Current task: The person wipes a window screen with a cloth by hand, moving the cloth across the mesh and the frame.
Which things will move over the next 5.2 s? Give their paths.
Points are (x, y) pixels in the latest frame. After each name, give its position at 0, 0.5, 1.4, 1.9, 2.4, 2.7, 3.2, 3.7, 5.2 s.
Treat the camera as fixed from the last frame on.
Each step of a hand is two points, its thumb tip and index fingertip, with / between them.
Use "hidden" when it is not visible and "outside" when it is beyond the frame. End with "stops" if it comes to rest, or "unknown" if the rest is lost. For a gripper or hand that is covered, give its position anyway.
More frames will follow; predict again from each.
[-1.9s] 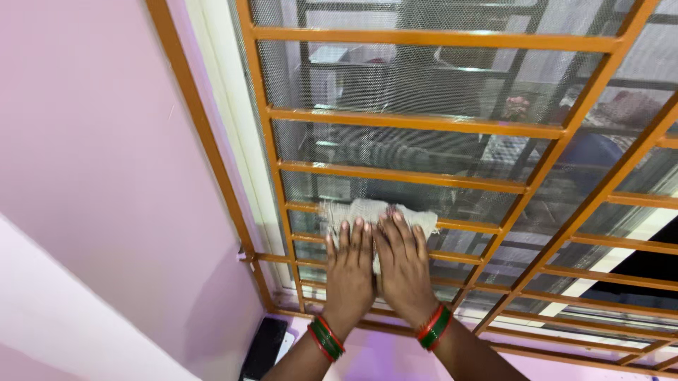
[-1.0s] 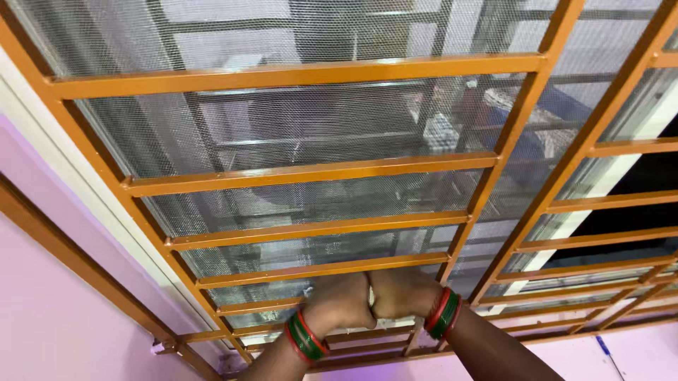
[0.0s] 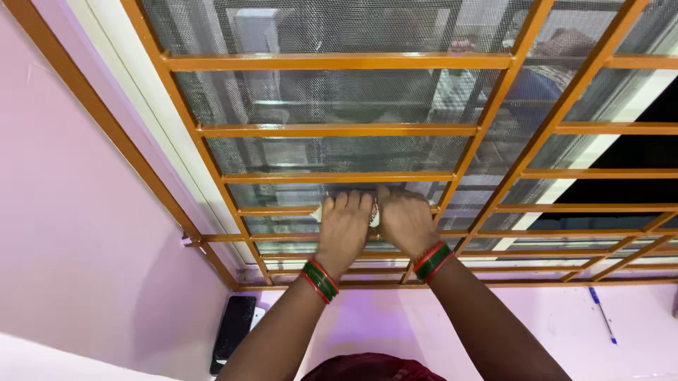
white fringed cloth with red stripe: (374, 214) (375, 226) (372, 213) (365, 213) (348, 228) (347, 229) (347, 223) (340, 210) (316, 224)
left hand: (363, 220)/(364, 204) (365, 231)/(367, 214) (372, 233)/(363, 212) (361, 243)/(359, 206) (339, 227)/(341, 213) (344, 236)/(340, 221) (351, 239)/(340, 218) (340, 239)/(330, 206) (317, 239)/(306, 203)
right hand: (380, 215)/(383, 201) (381, 228)/(383, 213) (375, 229)/(378, 209) (373, 229)/(373, 203) (354, 223)/(355, 216) (355, 235)/(357, 221) (354, 234)/(355, 214) (342, 232)/(344, 203) (322, 233)/(318, 207)

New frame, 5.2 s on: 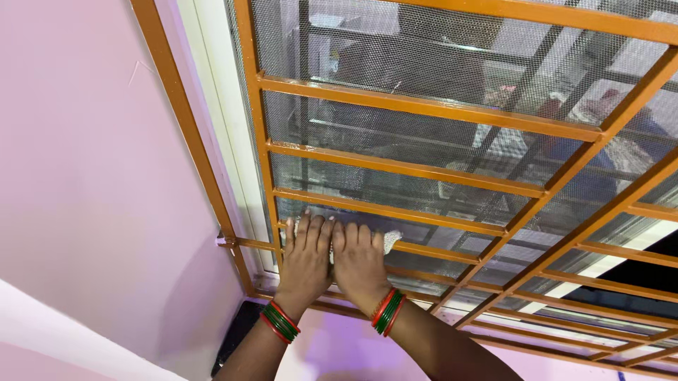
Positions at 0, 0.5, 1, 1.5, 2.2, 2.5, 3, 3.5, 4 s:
white fringed cloth with red stripe: (334, 239) (334, 239) (332, 251) (331, 244) (327, 261) (304, 270) (308, 289) (357, 283) (399, 286)
left hand: (331, 254)/(328, 217) (326, 241)/(320, 221) (326, 245)/(325, 233) (325, 250)/(324, 227) (310, 289)/(310, 263) (296, 277)/(299, 262) (293, 284)/(295, 271) (354, 295)/(348, 284) (398, 295)/(392, 279)
right hand: (337, 249)/(339, 223) (331, 246)/(332, 230) (335, 259)/(338, 241) (334, 255)/(336, 233) (320, 282)/(321, 256) (304, 275)/(312, 258) (306, 281)/(309, 263) (345, 282)/(346, 251) (401, 292)/(399, 263)

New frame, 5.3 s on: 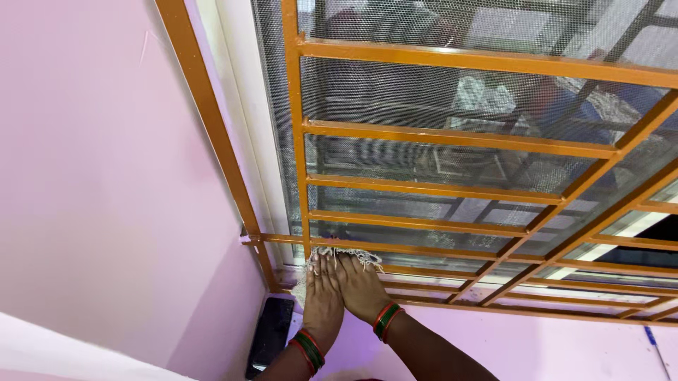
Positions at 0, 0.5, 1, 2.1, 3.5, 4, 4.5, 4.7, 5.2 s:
white fringed cloth with red stripe: (337, 262) (427, 279) (405, 295) (356, 287) outside outside (665, 357) (672, 336) outside
left hand: (334, 289)/(331, 258) (424, 293)/(427, 266) (393, 315)/(401, 294) (342, 308)/(351, 279) outside outside (642, 328)/(638, 300) (661, 307)/(666, 289) outside
right hand: (341, 283)/(339, 260) (431, 292)/(436, 265) (396, 305)/(405, 278) (361, 309)/(359, 281) outside outside outside/(662, 328) outside/(662, 307) outside

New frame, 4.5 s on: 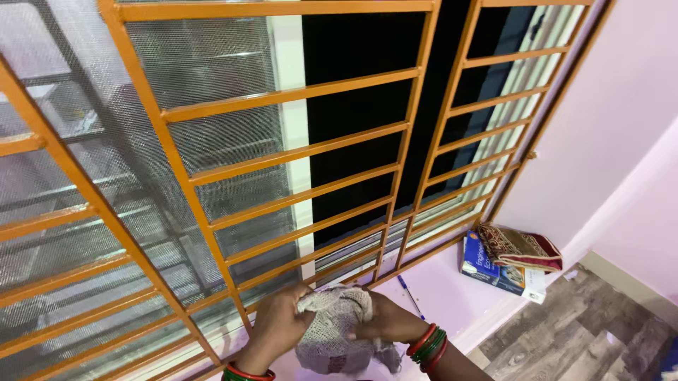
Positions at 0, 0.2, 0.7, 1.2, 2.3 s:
white fringed cloth with red stripe: (339, 330) (337, 310) (323, 160) (307, 179) (319, 192)
left hand: (315, 316)/(315, 290) (310, 295)/(315, 275) (270, 150)/(282, 122) (250, 206)/(271, 169) (311, 202)/(314, 178)
right hand: (350, 334)/(340, 302) (350, 309)/(342, 282) (342, 132)/(342, 119) (340, 176)/(321, 153) (319, 200)/(314, 177)

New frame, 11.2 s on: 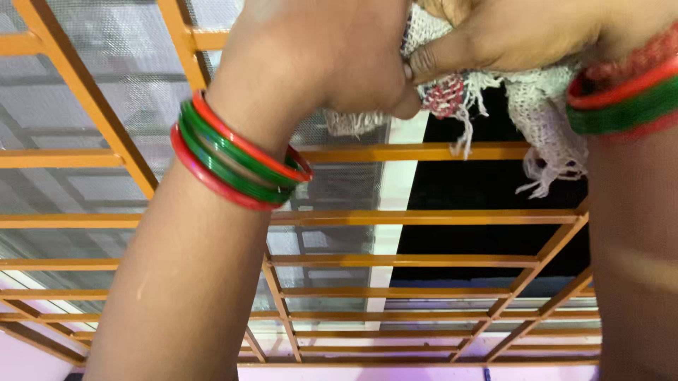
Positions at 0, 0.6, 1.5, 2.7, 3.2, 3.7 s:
white fringed cloth with red stripe: (450, 85) (414, 29) (592, 44) (586, 60) (567, 47) (517, 136)
left hand: (408, 97)/(388, 25) (386, 48)/(366, 21) (549, 27)/(559, 10) (508, 149)/(533, 94) (526, 136)/(512, 82) (513, 165)/(476, 131)
right hand: (416, 61)/(445, 42) (402, 50)/outside (575, 28)/outside (546, 142)/(558, 95) (541, 100)/(554, 73) (530, 107)/(532, 112)

